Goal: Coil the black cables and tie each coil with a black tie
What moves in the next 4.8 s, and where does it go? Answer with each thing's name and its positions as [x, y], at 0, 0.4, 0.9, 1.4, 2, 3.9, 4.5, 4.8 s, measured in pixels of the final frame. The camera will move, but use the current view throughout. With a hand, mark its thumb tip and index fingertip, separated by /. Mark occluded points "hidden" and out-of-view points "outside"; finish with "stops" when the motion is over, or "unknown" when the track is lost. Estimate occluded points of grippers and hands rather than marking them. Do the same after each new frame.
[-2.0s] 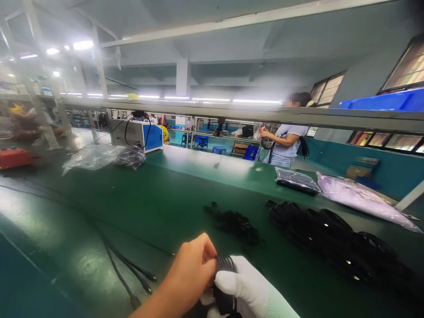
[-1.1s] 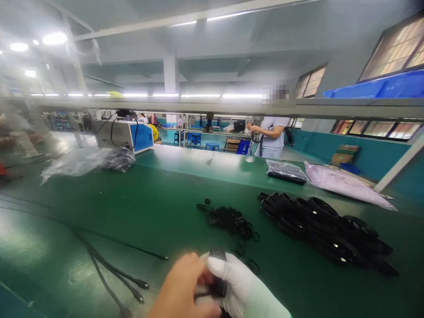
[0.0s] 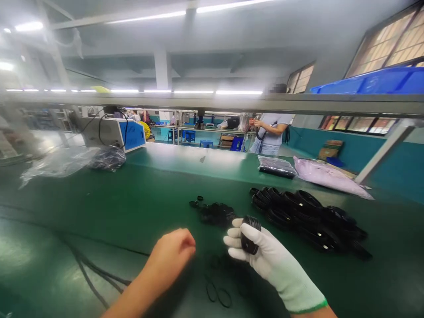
black cable: [250, 236] [239, 244] [240, 247] [242, 250] [227, 249] [226, 255] [211, 264] [218, 257]
small black tie: hidden hidden hidden hidden [209, 254] hidden hidden [212, 267]
left hand: [192, 249]/[194, 251] [204, 262]/[203, 263] unknown
right hand: [238, 225]/[234, 225] [228, 237]/[225, 233] unknown

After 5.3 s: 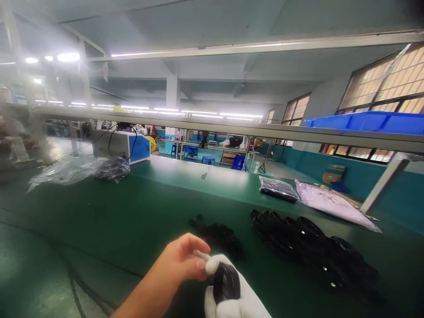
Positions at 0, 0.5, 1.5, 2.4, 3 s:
black cable: [226, 284] [210, 287] [204, 280] [207, 288] [201, 284]
left hand: [206, 264]/[207, 255] [198, 267]/[210, 262] [208, 279]/[198, 284] [194, 274]/[204, 259] [198, 281]/[206, 261]
right hand: [216, 316]/[207, 273] [219, 263]/[202, 270] [208, 303]/[199, 278] [215, 282]/[193, 283] [205, 280]/[194, 285]

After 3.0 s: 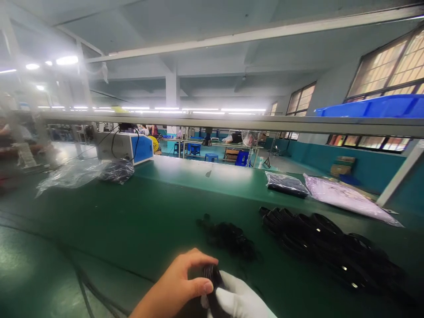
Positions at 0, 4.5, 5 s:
black cable: hidden [85, 267] [89, 230]
left hand: [210, 286]/[218, 264] [76, 266]/[85, 265] [82, 229]/[94, 226]

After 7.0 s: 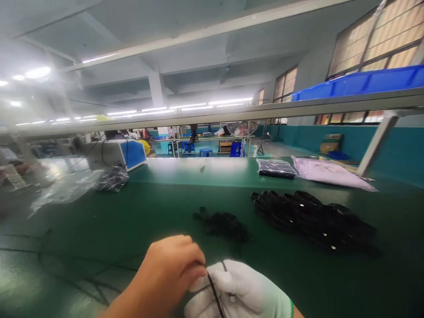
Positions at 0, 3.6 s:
black cable: [213, 290] [216, 273]
right hand: [218, 276]/[199, 290] [209, 256]/[201, 249]

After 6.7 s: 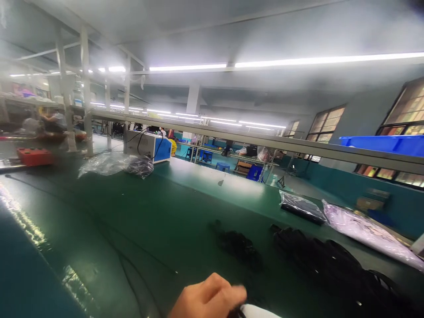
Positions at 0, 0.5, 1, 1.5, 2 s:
black cable: hidden hidden [232, 303] [232, 292] [229, 299]

